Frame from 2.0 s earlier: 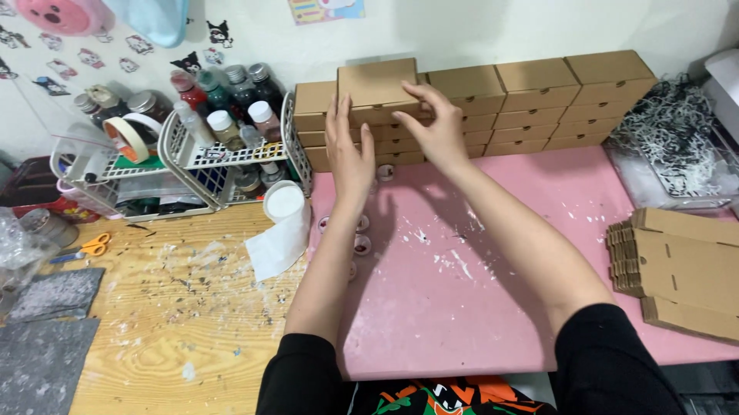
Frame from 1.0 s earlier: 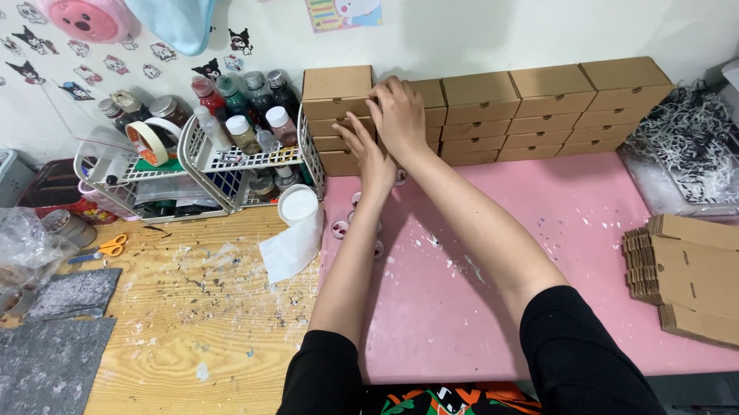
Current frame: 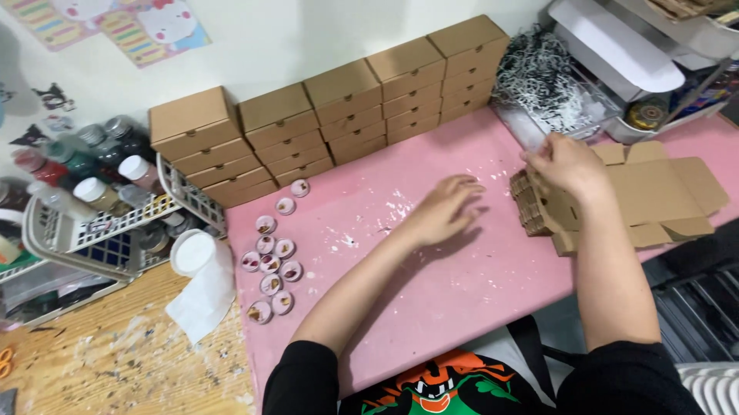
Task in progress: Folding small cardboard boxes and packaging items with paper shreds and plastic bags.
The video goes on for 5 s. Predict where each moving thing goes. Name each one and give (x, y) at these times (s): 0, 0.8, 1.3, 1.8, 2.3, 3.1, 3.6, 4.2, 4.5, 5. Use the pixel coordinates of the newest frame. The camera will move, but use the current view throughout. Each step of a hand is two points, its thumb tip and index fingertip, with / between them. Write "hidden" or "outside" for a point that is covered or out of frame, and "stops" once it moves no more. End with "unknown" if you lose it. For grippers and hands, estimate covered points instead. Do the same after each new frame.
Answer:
foldable brown cardboard box: (635, 194) (642, 178) (446, 178) (429, 200) (431, 211) (421, 222) stops
left hand: (479, 210)/(483, 187) (530, 228)/(528, 203) (386, 180)/(399, 171) (401, 261)/(377, 188) (407, 247)/(388, 199) (421, 267)/(400, 204) (403, 313)/(406, 212) (414, 283)/(413, 219) (413, 259)/(399, 214) (415, 263)/(398, 253)
right hand: (520, 158)/(537, 159) (575, 170)/(573, 166) (438, 235)/(423, 223) (427, 271)/(415, 263) (482, 198)/(458, 191) (432, 259)/(420, 205) (432, 255)/(425, 209) (444, 215)/(426, 208) (443, 232)/(437, 196) (436, 260)/(443, 248)

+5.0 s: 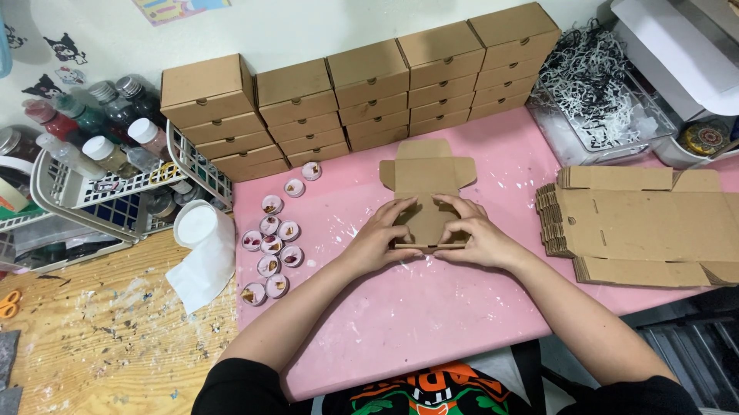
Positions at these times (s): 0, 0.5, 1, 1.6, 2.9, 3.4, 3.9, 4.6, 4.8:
foldable brown cardboard box: (428, 216) (430, 214) (437, 209) (444, 205) (442, 211) stops
bunch of black and white paper shreds: hidden hidden hidden hidden (489, 152) (435, 216) (435, 219) (437, 225) (447, 226)
left hand: (417, 259)/(402, 246) (419, 258)/(407, 244) (424, 253)/(419, 216) (423, 251)/(422, 212) (456, 154)/(464, 145) (414, 207)/(417, 200) (417, 209)/(420, 208) (423, 206)/(420, 204) (428, 227)/(429, 222)
right hand: (440, 259)/(450, 248) (439, 258)/(446, 249) (580, 120)/(609, 85) (583, 130)/(598, 108) (509, 152)/(503, 142) (448, 214)/(444, 203) (447, 226)/(439, 214) (455, 217)/(447, 218) (465, 202)/(456, 205)

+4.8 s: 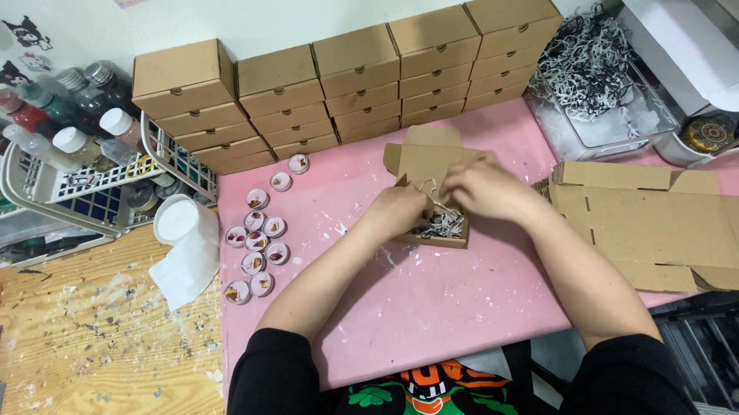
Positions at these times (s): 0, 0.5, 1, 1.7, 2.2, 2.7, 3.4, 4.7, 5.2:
bunch of black and white paper shreds: (439, 222) (444, 221) (444, 222) (425, 230) stops
small clear plastic bag: hidden hidden (594, 131) (440, 167) (432, 178) (434, 184) (426, 177) (317, 128) (322, 134)
pink tealight candle with red petal: (276, 252) (276, 252) (276, 252) (276, 252) (276, 252) (276, 252) (276, 252) hidden (325, 229)
left hand: (419, 223)/(420, 217) (419, 229)/(430, 218) (425, 231)/(431, 211) (432, 171)/(415, 124) (427, 163)/(421, 152) (434, 170)/(438, 136) (409, 171)/(408, 165) (305, 136)/(291, 131) (305, 136)/(298, 130)
right hand: (457, 198)/(448, 201) (576, 131)/(588, 125) (577, 134)/(582, 126) (468, 162)/(462, 153) (452, 167)/(451, 146) (452, 178)/(452, 171) (442, 198)/(437, 186) (307, 273)/(307, 240) (341, 240)/(332, 213)

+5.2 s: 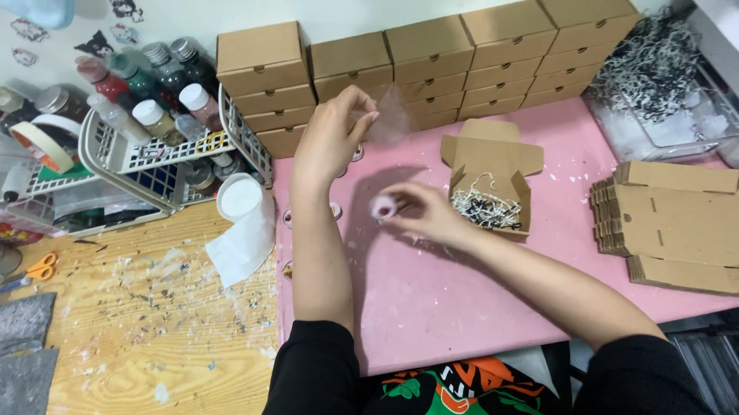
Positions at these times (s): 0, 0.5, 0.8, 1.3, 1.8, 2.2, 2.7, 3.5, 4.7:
small clear plastic bag: (390, 115) (478, 212) (495, 219) (509, 219) (521, 201) (530, 178) (536, 171) (497, 193) (493, 198)
pink tealight candle with red petal: (383, 207) (509, 155) (505, 168) (501, 192) (498, 190) (511, 193) (529, 185) (499, 204) (496, 205)
left hand: (374, 115)/(367, 109) (447, 191)/(446, 186) (472, 208)/(473, 202) (476, 203)/(478, 197) (485, 182)/(482, 172) (489, 171)/(479, 163) (487, 172)/(480, 140) (460, 245)/(437, 170) (459, 249)/(442, 183)
right hand: (387, 224)/(381, 197) (507, 174)/(507, 139) (508, 185)/(502, 152) (499, 196)/(485, 190) (504, 179)/(497, 173) (507, 186)/(499, 174) (516, 167)/(515, 154) (498, 203)/(496, 179) (505, 192)/(506, 191)

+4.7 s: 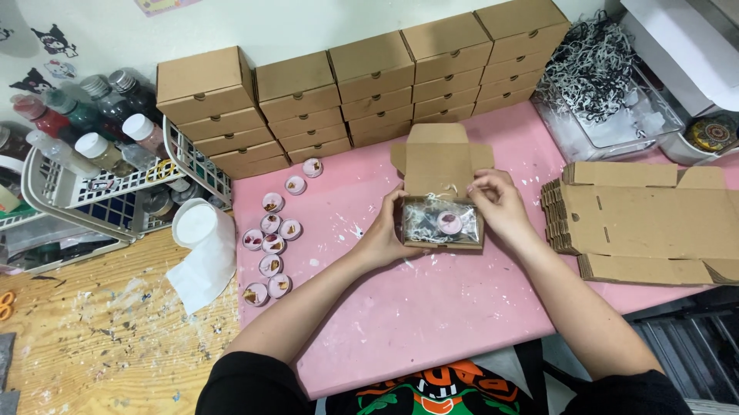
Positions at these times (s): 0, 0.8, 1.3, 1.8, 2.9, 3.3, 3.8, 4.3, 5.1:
foldable brown cardboard box: (442, 210) (433, 199) (430, 201) (425, 201) (419, 196) (424, 193) (335, 108) (266, 60) (286, 59)
foldable brown cardboard box: (654, 221) (654, 221) (654, 221) (654, 221) (654, 221) (654, 221) (654, 221) (654, 221) (671, 221)
left hand: (428, 253)/(405, 189) (421, 229)/(387, 175) (419, 229)/(386, 182) (408, 215)/(390, 181) (414, 232)/(388, 189) (417, 226)/(392, 182) (280, 127)/(266, 97) (242, 125)/(210, 82) (513, 214)/(519, 185)
right hand: (469, 192)/(471, 190) (476, 192)/(464, 173) (471, 190)/(458, 180) (445, 212)/(443, 182) (434, 222)/(448, 163) (438, 221)/(458, 158) (355, 141)/(385, 64) (291, 85)/(311, 26) (540, 170)/(571, 167)

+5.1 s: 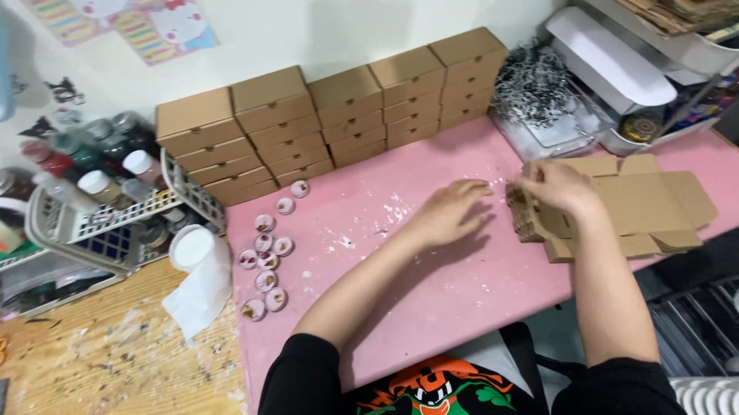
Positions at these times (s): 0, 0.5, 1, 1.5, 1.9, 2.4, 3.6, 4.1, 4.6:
foldable brown cardboard box: (621, 205) (625, 201) (454, 163) (416, 202) (422, 209) (417, 217) (422, 213) stops
left hand: (491, 218)/(492, 192) (520, 233)/(530, 217) (400, 166)/(429, 168) (387, 240)/(359, 187) (395, 268)/(382, 190) (414, 256)/(399, 209) (405, 251)/(400, 219) (406, 259)/(399, 247) (413, 263)/(403, 225)
right hand: (510, 178)/(537, 174) (546, 195)/(545, 186) (446, 226)/(428, 212) (454, 233)/(435, 222) (472, 253)/(451, 196) (425, 257)/(420, 206) (449, 218)/(432, 198) (437, 260)/(439, 249) (437, 261)/(429, 233)

